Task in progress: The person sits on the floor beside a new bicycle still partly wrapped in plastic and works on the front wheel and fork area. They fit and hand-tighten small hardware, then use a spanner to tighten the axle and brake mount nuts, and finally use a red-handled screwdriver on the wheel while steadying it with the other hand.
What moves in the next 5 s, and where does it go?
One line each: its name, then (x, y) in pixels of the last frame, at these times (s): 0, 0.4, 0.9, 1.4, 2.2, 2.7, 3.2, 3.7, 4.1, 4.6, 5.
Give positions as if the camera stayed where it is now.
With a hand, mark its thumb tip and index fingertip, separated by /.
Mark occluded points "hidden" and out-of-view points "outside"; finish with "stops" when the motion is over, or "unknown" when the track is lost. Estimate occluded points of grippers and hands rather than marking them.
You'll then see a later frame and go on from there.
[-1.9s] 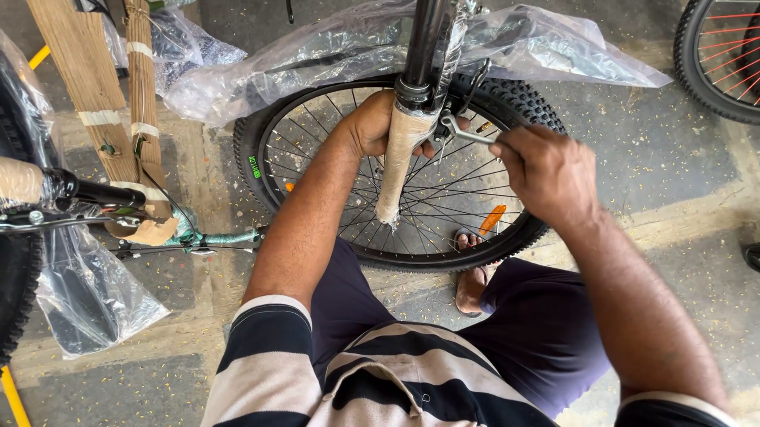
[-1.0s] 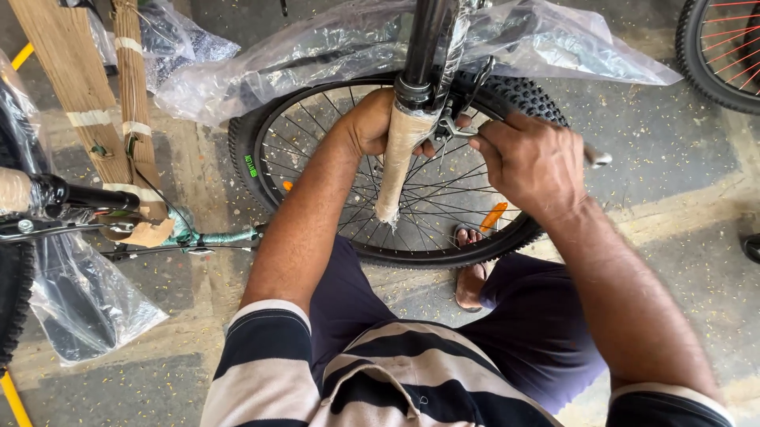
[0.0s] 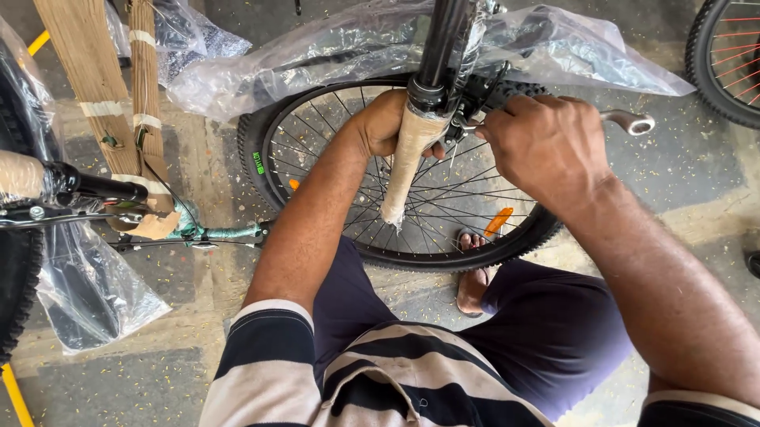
silver ring spanners: (552, 126) (527, 155) (544, 143) (537, 154) (544, 145) (537, 164) (536, 174) (552, 159) (549, 155) (555, 127) (555, 120)
left hand: (438, 89)/(457, 112) (439, 90)/(459, 111) (439, 91)/(456, 112) (441, 91)/(456, 112) (443, 94)/(455, 111) (439, 88)/(463, 106) (384, 103)/(399, 98) (437, 150)/(467, 146) (445, 98)/(506, 106) (450, 96)/(488, 93) (450, 101)/(472, 109)
right hand: (485, 133)/(504, 133) (476, 136)/(491, 139) (478, 138)/(498, 137) (480, 136)/(496, 143) (473, 129)/(495, 136) (495, 151)/(505, 151) (493, 166)/(502, 162) (503, 155)/(512, 151) (492, 158)/(501, 149) (486, 130)/(493, 128) (475, 129)/(503, 134)

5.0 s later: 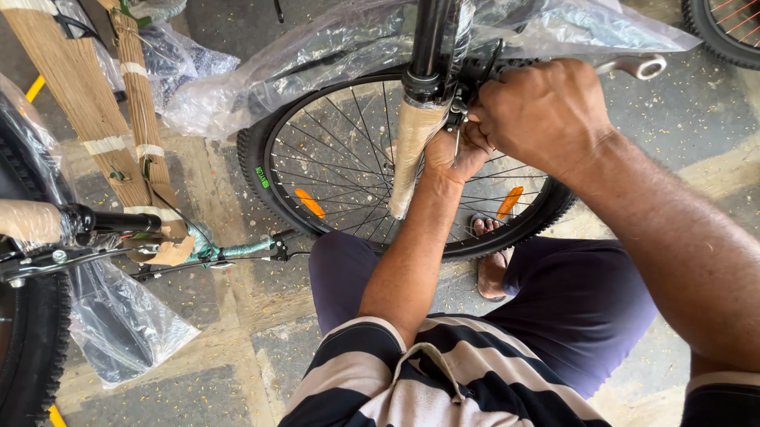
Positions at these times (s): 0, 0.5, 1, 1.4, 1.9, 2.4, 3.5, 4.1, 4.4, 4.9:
silver ring spanners: (558, 90) (554, 107) (576, 142) (591, 112) (587, 108) (588, 109) (543, 101) (544, 107) (538, 121) (546, 104)
bicycle front wheel with fork: (408, 164) (411, 161) (418, 159) (428, 159) (436, 154) (441, 150) (419, 163) stops
left hand: (446, 86)/(470, 92) (449, 81)/(474, 82) (458, 169)/(464, 173) (498, 70)/(497, 32) (495, 70)/(493, 49) (510, 51)/(506, 22) (419, 76)/(439, 95) (429, 85)/(441, 98) (433, 85)/(443, 100) (430, 77)/(445, 93)
right hand: (476, 112)/(505, 113) (474, 106)/(483, 107) (528, 130)/(547, 128) (584, 103)/(587, 105) (579, 105)/(581, 106) (579, 107)/(583, 105) (484, 107)/(486, 110) (466, 120)/(486, 118) (468, 117)/(487, 125) (472, 116)/(491, 119)

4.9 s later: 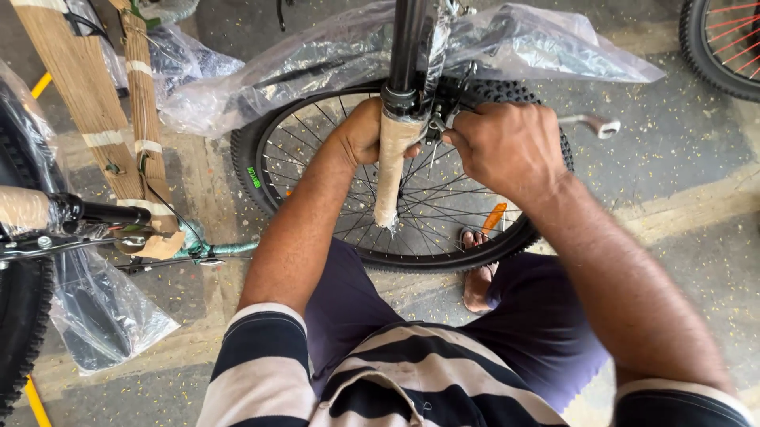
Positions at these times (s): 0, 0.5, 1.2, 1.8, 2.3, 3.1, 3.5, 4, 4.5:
silver ring spanners: (522, 126) (520, 97) (521, 127) (507, 204) (521, 148) (513, 143) (508, 201) (482, 216) (478, 215)
bicycle front wheel with fork: (401, 177) (399, 177) (402, 177) (407, 174) (407, 174) (406, 174) (413, 171) (434, 164) (434, 164)
left hand: (415, 93)/(430, 108) (414, 98)/(427, 113) (415, 102)/(425, 114) (415, 96)/(438, 108) (412, 97)/(435, 112) (419, 93)/(430, 111) (355, 84)/(371, 88) (478, 97)/(484, 75) (479, 81)/(479, 59)
right hand: (451, 133)/(471, 137) (459, 128)/(486, 132) (439, 125)/(466, 133) (463, 199)/(475, 196) (452, 151)/(479, 151) (439, 129)/(467, 139) (460, 191)/(476, 194) (440, 214)/(450, 213) (434, 217)/(444, 215)

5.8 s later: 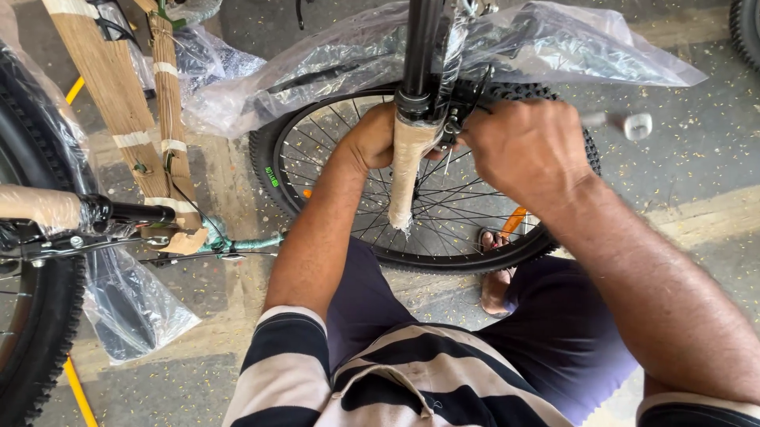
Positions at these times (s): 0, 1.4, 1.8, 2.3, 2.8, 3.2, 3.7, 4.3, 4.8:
silver ring spanners: (546, 128) (546, 134) (543, 145) (616, 161) (584, 255) (575, 252) (560, 223) (516, 205) (564, 197)
bicycle front wheel with fork: (423, 178) (424, 178) (425, 179) (425, 177) (435, 210) (446, 225) (459, 218) (462, 224) (481, 220)
left hand: (427, 101)/(447, 114) (429, 102)/(442, 115) (432, 105)/(441, 118) (388, 102)/(421, 109) (360, 120)/(380, 113) (351, 123)/(331, 90) (388, 121)/(343, 79) (535, 288)/(449, 246) (580, 274)/(496, 235)
right hand: (471, 138)/(485, 136) (466, 140)/(491, 145) (460, 138)/(483, 141) (590, 140)/(587, 131) (578, 242)/(576, 227) (561, 228)/(554, 221) (535, 230)/(514, 214) (506, 205)/(475, 210) (552, 172)/(542, 177)

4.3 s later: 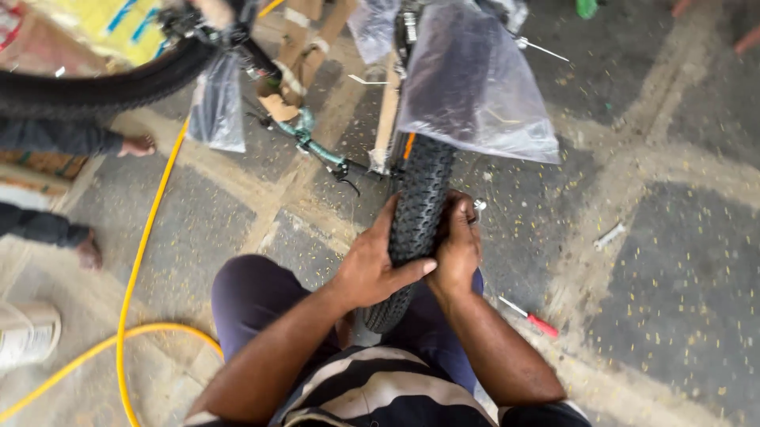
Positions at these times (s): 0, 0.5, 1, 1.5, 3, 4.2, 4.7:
silver ring spanners: (477, 210) (546, 257) (499, 329) hidden hidden hidden hidden
bicycle front wheel with fork: (418, 184) (429, 185) (428, 226) (448, 195) (415, 166) stops
red-handled screwdriver: (531, 318) (531, 318) (531, 318) (511, 331) (326, 106) stops
left hand: (428, 266)/(395, 190) (475, 289)/(433, 207) (412, 292)/(401, 218) (464, 309)/(438, 218) (337, 123)/(342, 113) stops
right hand: (467, 202)/(445, 191) (549, 225)/(541, 228) (493, 302)/(497, 307) (520, 300)/(529, 297) (434, 209)/(451, 189) stops

